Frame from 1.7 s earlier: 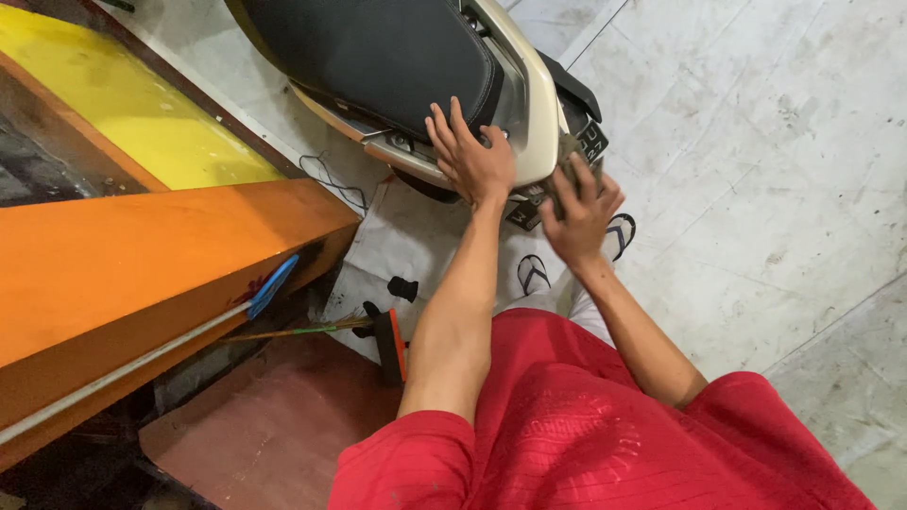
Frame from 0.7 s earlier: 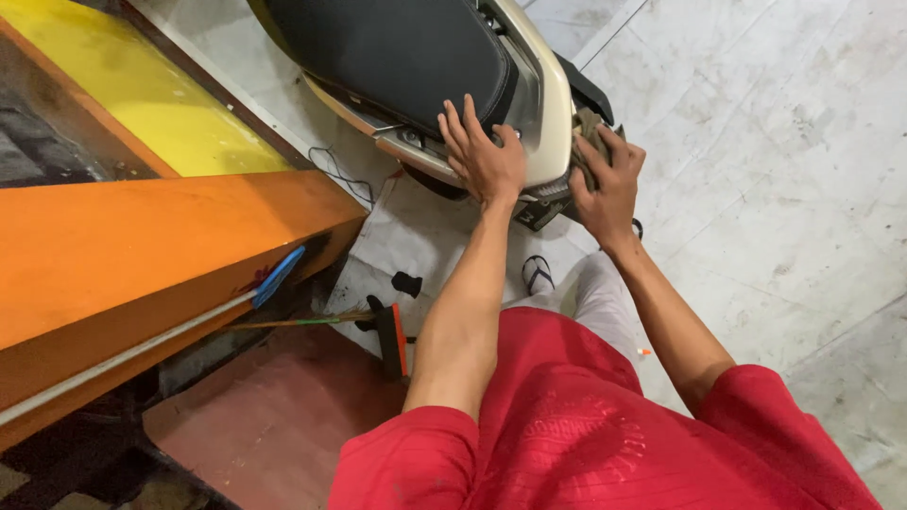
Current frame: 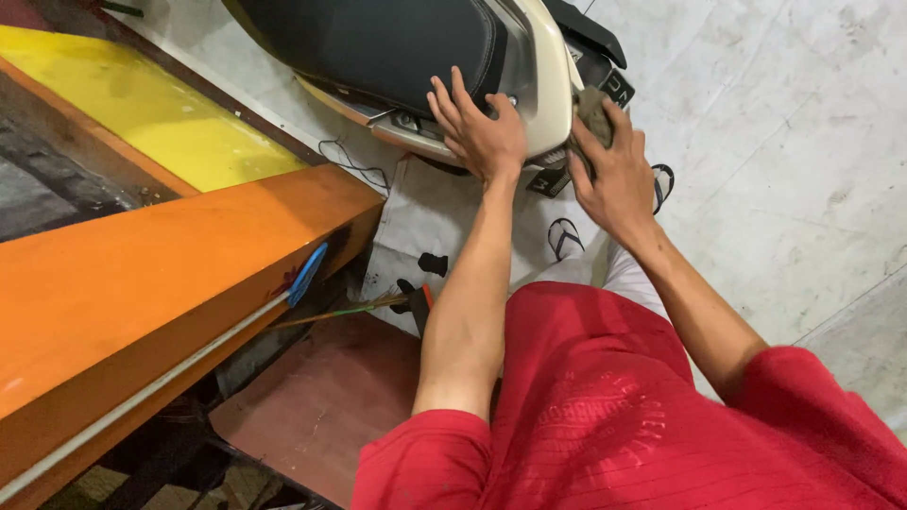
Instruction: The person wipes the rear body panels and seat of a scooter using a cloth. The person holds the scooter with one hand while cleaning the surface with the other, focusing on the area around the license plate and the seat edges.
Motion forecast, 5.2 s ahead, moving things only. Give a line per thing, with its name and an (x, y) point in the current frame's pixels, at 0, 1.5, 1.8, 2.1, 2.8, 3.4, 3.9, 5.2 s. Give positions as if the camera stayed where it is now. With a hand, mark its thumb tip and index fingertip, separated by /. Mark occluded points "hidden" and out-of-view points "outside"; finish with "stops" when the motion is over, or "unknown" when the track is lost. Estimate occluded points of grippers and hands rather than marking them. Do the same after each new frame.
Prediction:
olive-brown cleaning cloth: (592, 118) (587, 63) (586, 136) (610, 115) (608, 112) (568, 173) (575, 168) (600, 128)
right hand: (571, 156)/(572, 115) (574, 103)/(563, 67) (572, 166)/(570, 131) (595, 149)/(604, 124) (608, 135)/(603, 115) (590, 138)/(568, 126) (606, 135)/(573, 115) (611, 110)/(563, 102)

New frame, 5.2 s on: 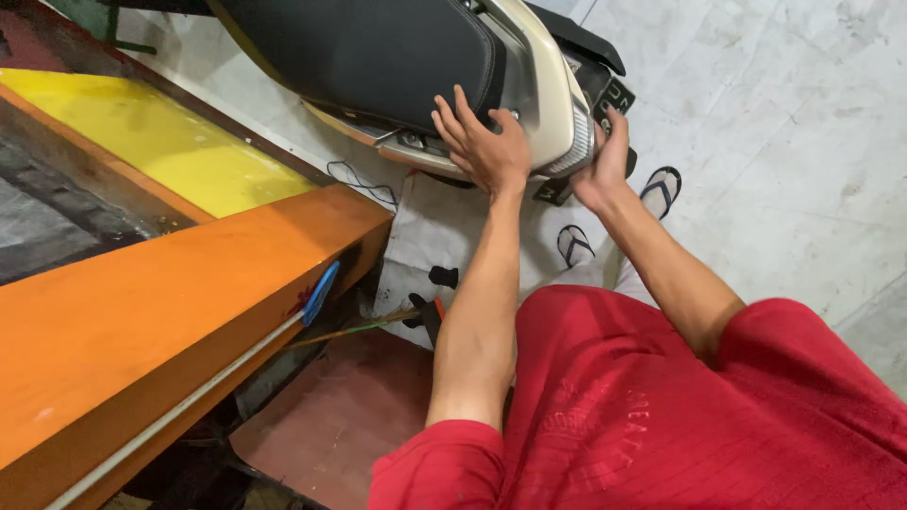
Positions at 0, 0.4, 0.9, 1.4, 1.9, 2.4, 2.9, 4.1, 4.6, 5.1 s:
olive-brown cleaning cloth: (599, 129) (566, 184) (593, 110) (561, 193) (544, 200) (550, 197) (595, 163) (599, 116) (595, 111) (594, 106)
right hand: (609, 111)/(561, 106) (589, 142)/(565, 132) (593, 120)/(568, 110) (580, 168)/(548, 160) (552, 167)/(526, 171) (564, 155)/(531, 160) (612, 142)/(585, 139) (585, 143)/(593, 108) (584, 143)/(587, 99) (584, 140)/(586, 98)

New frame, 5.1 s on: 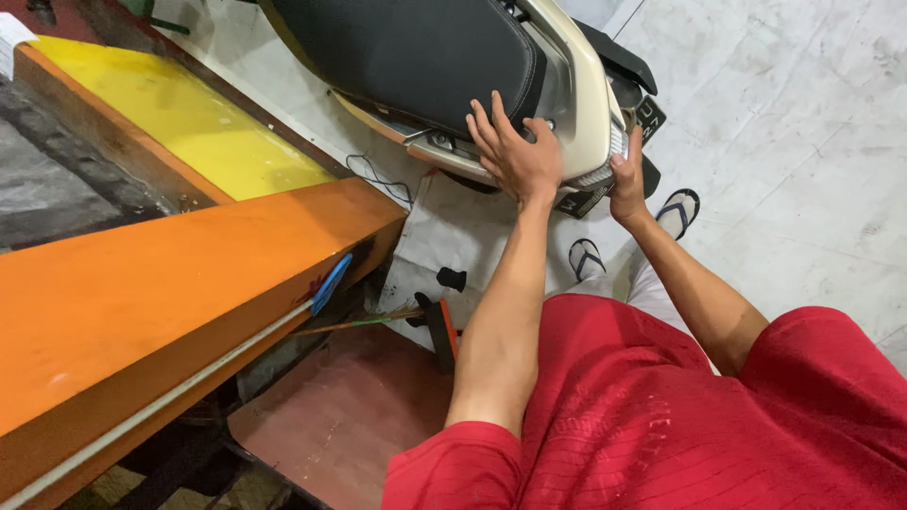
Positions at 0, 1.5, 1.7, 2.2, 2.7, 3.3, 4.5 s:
olive-brown cleaning cloth: (629, 125) (604, 36) (600, 31) (630, 76) (629, 107) (593, 8) (638, 120)
right hand: (617, 158)/(620, 115) (589, 51)/(588, 38) (577, 55)/(581, 32) (629, 78)/(618, 72) (624, 130)/(629, 100) (571, 49)/outside (607, 151)/(601, 114)

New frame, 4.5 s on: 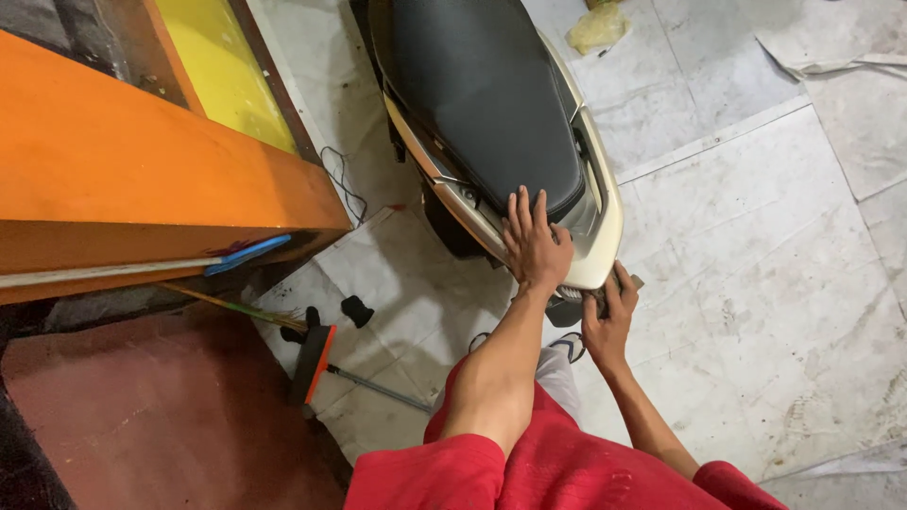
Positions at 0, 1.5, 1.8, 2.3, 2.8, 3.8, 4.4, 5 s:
olive-brown cleaning cloth: (621, 288) (615, 284) (611, 289) (611, 291) (622, 279) hidden (540, 316) (541, 319)
left hand: (552, 224)/(538, 189) (554, 226)/(538, 191) (555, 225)/(542, 190) (554, 228)/(541, 193) (558, 238)/(546, 200) (562, 242)/(549, 205) stops
right hand: (586, 294)/(599, 266) (586, 291)/(602, 268) (585, 289)/(605, 270) (592, 299)/(625, 285) (621, 286)/(622, 276) (608, 287)/(594, 273) (564, 286)/(540, 275) (565, 296)/(543, 276)

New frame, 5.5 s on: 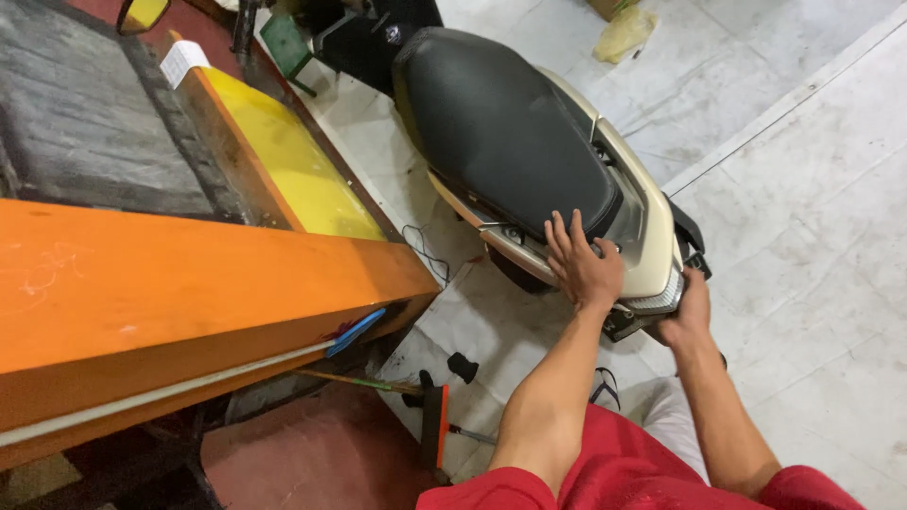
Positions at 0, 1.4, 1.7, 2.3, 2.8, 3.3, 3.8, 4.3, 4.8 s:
olive-brown cleaning cloth: (690, 269) (675, 238) (684, 280) (681, 260) hidden hidden hidden hidden hidden
right hand: (685, 268)/(663, 256) (653, 238)/(654, 218) (655, 298)/(656, 272) (652, 272)/(655, 245) (624, 316)/(624, 291) (598, 319)/(588, 291) (589, 339)/(573, 313) (611, 337)/(595, 317) (665, 260)/(659, 231)

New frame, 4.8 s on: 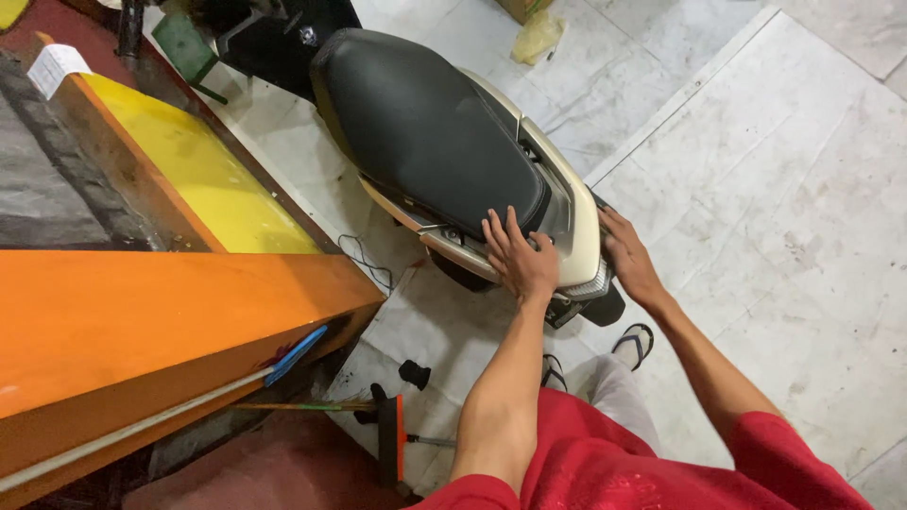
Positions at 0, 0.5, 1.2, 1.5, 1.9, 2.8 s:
olive-brown cleaning cloth: hidden (613, 248) (606, 225) (604, 241) (603, 263) (580, 242)
left hand: (531, 236)/(508, 209) (531, 233)/(506, 207) (529, 235)/(504, 208) (527, 235)/(503, 209) (527, 234)/(504, 206) (501, 223)/(478, 196)
right hand: (602, 243)/(594, 216) (596, 271)/(591, 245) (596, 220)/(591, 204) (587, 221)/(581, 205) (588, 269)/(600, 234) (589, 238)/(574, 237)

